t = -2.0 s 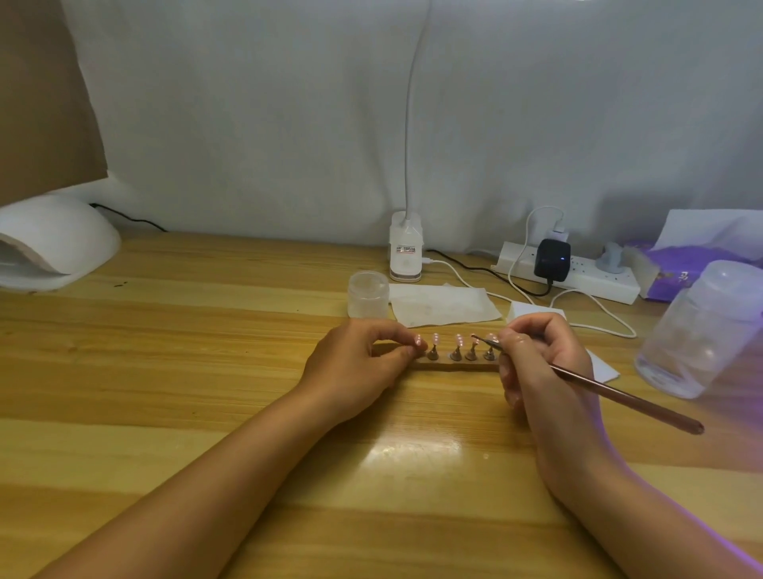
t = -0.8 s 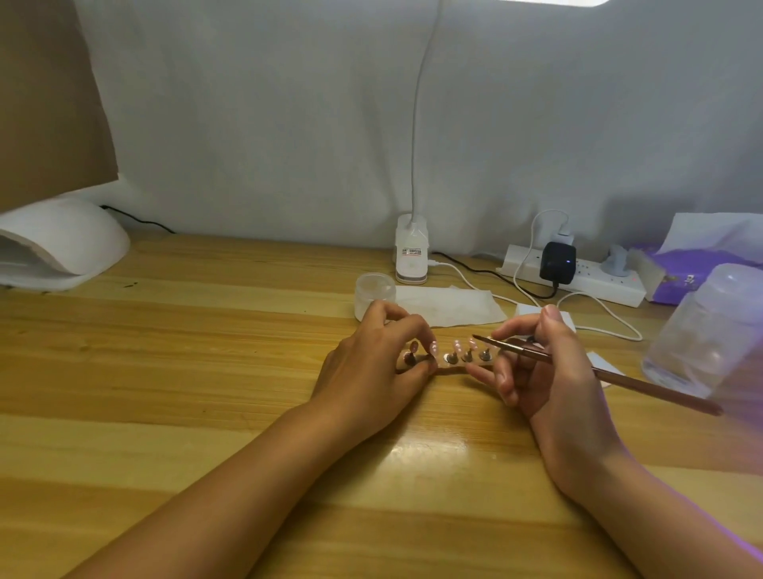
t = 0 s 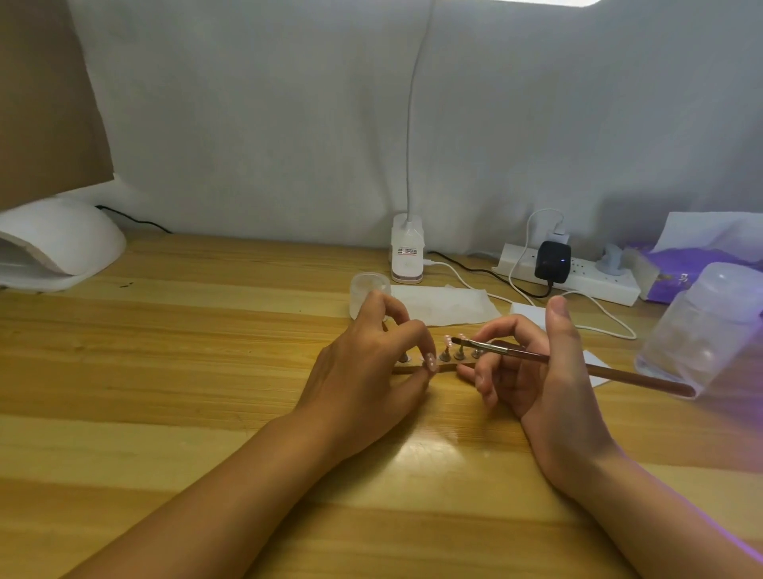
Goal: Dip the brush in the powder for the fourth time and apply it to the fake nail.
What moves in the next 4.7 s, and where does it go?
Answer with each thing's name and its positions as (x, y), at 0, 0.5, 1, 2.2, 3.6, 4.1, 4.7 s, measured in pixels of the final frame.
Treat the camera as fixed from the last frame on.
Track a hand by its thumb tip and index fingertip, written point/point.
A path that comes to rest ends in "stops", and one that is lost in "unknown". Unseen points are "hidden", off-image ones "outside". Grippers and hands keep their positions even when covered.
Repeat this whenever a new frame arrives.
rose-gold nail brush: (573, 365) (571, 362) (553, 374) (541, 353) (546, 365) (546, 362) (514, 356)
wooden holder strip with fake nail stands: (444, 362) (446, 346) stops
left hand: (437, 372)/(433, 362) (438, 382)/(433, 375) (432, 379)/(432, 375) (440, 382)/(433, 378) (392, 317)/(365, 285) (394, 326)/(348, 261) (394, 326)/(341, 279)
right hand: (549, 304)/(469, 347) (541, 302)/(469, 345) (479, 324)/(465, 350) (467, 356)/(479, 358) (486, 341)/(477, 327) (486, 337)/(487, 329) (475, 339)/(468, 312)

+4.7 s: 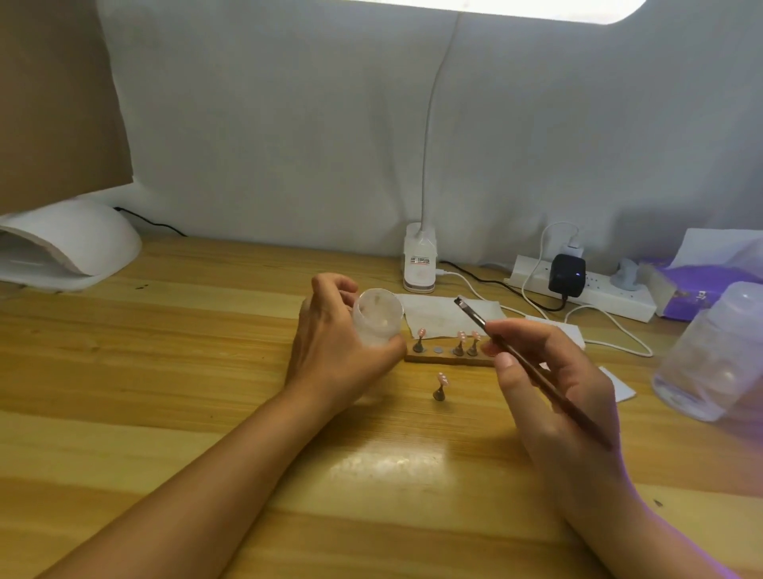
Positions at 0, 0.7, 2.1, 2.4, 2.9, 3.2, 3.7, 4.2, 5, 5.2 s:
rose-gold nail brush: (533, 372) (500, 378) (589, 378) (579, 389) (576, 398) (565, 397) (586, 394) (562, 407) (566, 396) (571, 400)
small frosted powder jar: (378, 316) (421, 357) (356, 322) stops
pink fake nail on metal stand: (440, 387) (440, 387) (440, 387) (442, 383) (451, 384) (450, 386) (449, 382) (449, 383) (454, 375) (452, 374)
left hand: (408, 336)/(356, 288) (447, 379)/(401, 322) (439, 371)/(417, 349) (460, 398)/(446, 382) (456, 392)/(450, 384) (455, 394)/(446, 388) (455, 394)/(451, 380) (452, 394)/(447, 386) (452, 381)/(458, 378) (450, 379)/(456, 378)
right hand: (493, 353)/(486, 326) (451, 373)/(463, 365) (507, 340)/(513, 367) (500, 344)/(483, 348) (477, 363)/(493, 373) (464, 368)/(482, 369) (484, 359)/(495, 362) (462, 375)/(477, 375) (484, 351)/(491, 356) (479, 358)/(490, 372)

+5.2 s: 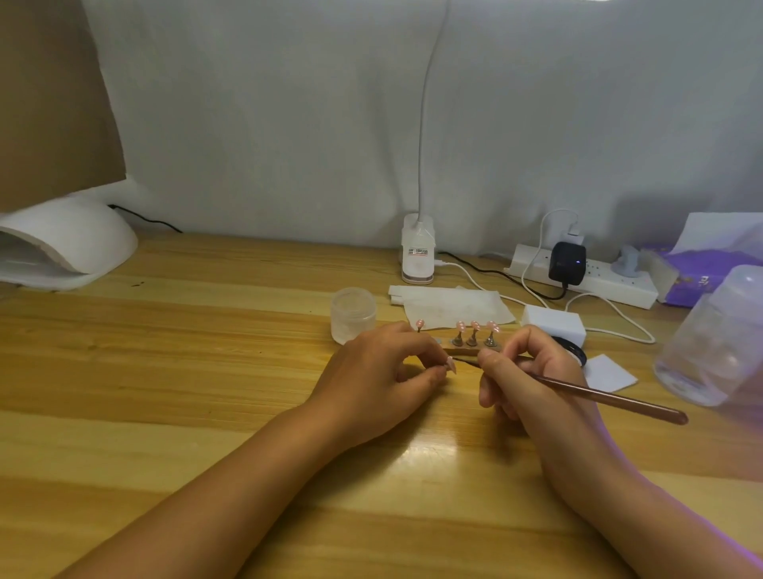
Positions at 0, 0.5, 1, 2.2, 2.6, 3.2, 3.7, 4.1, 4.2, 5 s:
rose-gold nail brush: (571, 389) (563, 392) (555, 394) (557, 395) (559, 397) (556, 400) (551, 399) (566, 395) (554, 397) (550, 398)
right hand: (478, 349)/(489, 362) (468, 370)/(484, 372) (462, 357)/(475, 361) (462, 359)/(475, 364) (463, 370)/(478, 369) (459, 372)/(476, 373) (453, 363)/(467, 366) (466, 359)/(479, 365) (459, 360)/(472, 365) (457, 364)/(469, 367)

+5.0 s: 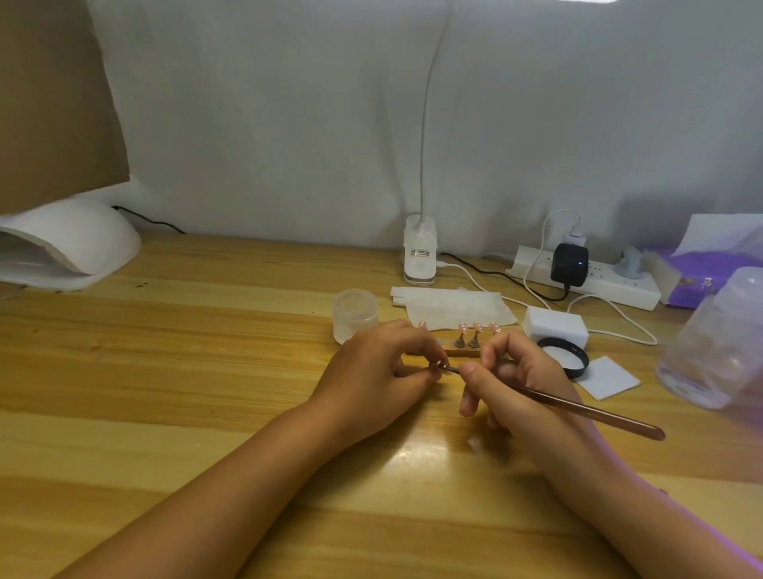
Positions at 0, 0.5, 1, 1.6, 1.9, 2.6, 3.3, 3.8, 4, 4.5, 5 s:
rose-gold nail brush: (552, 400) (578, 397) (521, 396) (524, 396) (538, 397) (510, 399) (500, 406) (525, 393) (510, 394) (574, 396) (562, 388)
wooden holder strip with fake nail stands: (459, 350) (459, 350) (459, 350) (459, 350) (459, 350) (453, 360) (459, 372) (460, 363) stops
pink fake nail on metal stand: (441, 367) (444, 363) (449, 362) (454, 362) (466, 355) (463, 357) (457, 365) (444, 346) stops
left hand: (438, 373)/(450, 365) (442, 368)/(453, 364) (453, 370)/(448, 342) (458, 377)/(449, 338) (446, 366)/(436, 334) (435, 367)/(442, 342) (442, 380)/(442, 361) (435, 360)/(434, 352) (426, 356)/(426, 347) (441, 358)/(441, 354) (443, 366)/(441, 362)
right hand: (459, 365)/(471, 369) (496, 329)/(502, 335) (449, 374)/(469, 327) (449, 375)/(465, 329) (463, 362)/(481, 321) (460, 369)/(470, 323) (456, 373)/(459, 334) (479, 368)/(500, 314) (471, 376)/(488, 327) (477, 348)/(469, 348) (471, 347)/(477, 359)

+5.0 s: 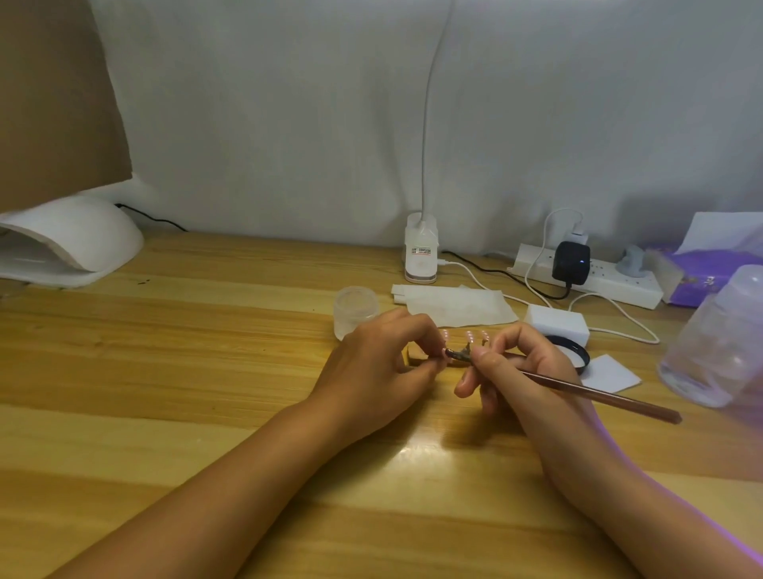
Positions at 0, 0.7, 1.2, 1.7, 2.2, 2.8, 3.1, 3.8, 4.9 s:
rose-gold nail brush: (563, 386) (568, 394) (563, 400) (565, 394) (595, 398) (531, 380) (514, 387) (509, 405) (525, 403)
pink fake nail on metal stand: (467, 345) (467, 345) (467, 345) (467, 345) (467, 345) (467, 345) (474, 352) (468, 352) (457, 361)
left hand: (443, 363)/(442, 359) (445, 362)/(439, 361) (444, 363)/(441, 360) (444, 364)/(443, 360) (427, 344)/(427, 339) (433, 346)/(432, 339) (442, 356)/(438, 349) (429, 347)/(426, 325) (456, 372)/(454, 367)
right hand: (472, 345)/(478, 357) (467, 359)/(476, 352) (461, 372)/(469, 361) (462, 361)/(470, 353) (487, 353)/(494, 350) (485, 340)/(486, 310) (472, 356)/(472, 320) (463, 368)/(466, 332) (449, 365)/(462, 331)

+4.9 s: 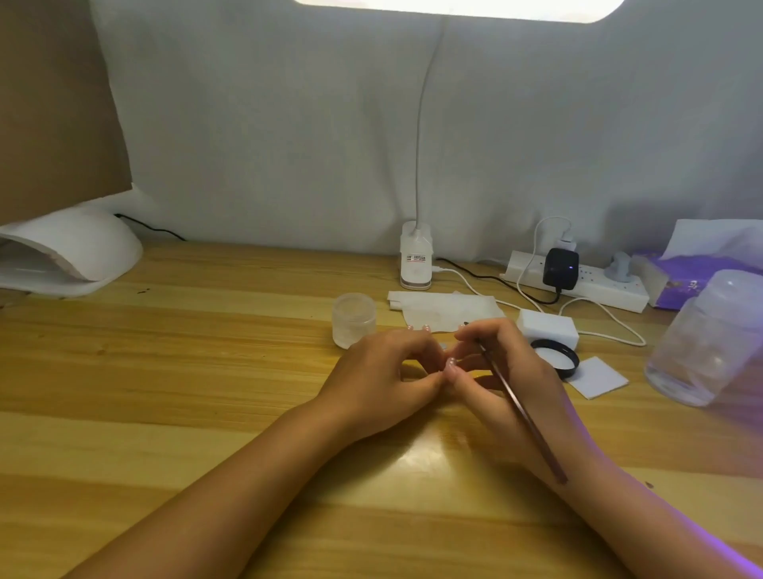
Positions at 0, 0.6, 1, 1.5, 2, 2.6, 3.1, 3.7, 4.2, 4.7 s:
rose-gold nail brush: (516, 404) (562, 379) (556, 384) (557, 380) (570, 384) (520, 380) (511, 401) (502, 366) (496, 367) (563, 360)
small frosted powder jar: (354, 320) (354, 320) (354, 320) (354, 320) (354, 320) (356, 318) (390, 324) (421, 347) (421, 348) (337, 301)
pink fake nail on metal stand: (451, 364) (445, 371) (442, 371) (441, 368) (437, 367) stops
left hand: (450, 375)/(449, 370) (443, 378)/(448, 371) (441, 377)/(447, 373) (446, 369)/(440, 369) (450, 371)/(430, 362) (384, 326)/(346, 304) (417, 341)/(367, 301) (444, 367)/(401, 317) (445, 366)/(403, 318) (363, 305)/(330, 290)
right hand: (443, 368)/(455, 335) (474, 340)/(480, 350) (464, 349)/(477, 357) (478, 332)/(474, 346) (491, 331)/(477, 347) (471, 348)/(476, 343) (463, 349)/(449, 325) (461, 357)/(451, 343) (462, 356)/(451, 345) (488, 325)/(506, 332)

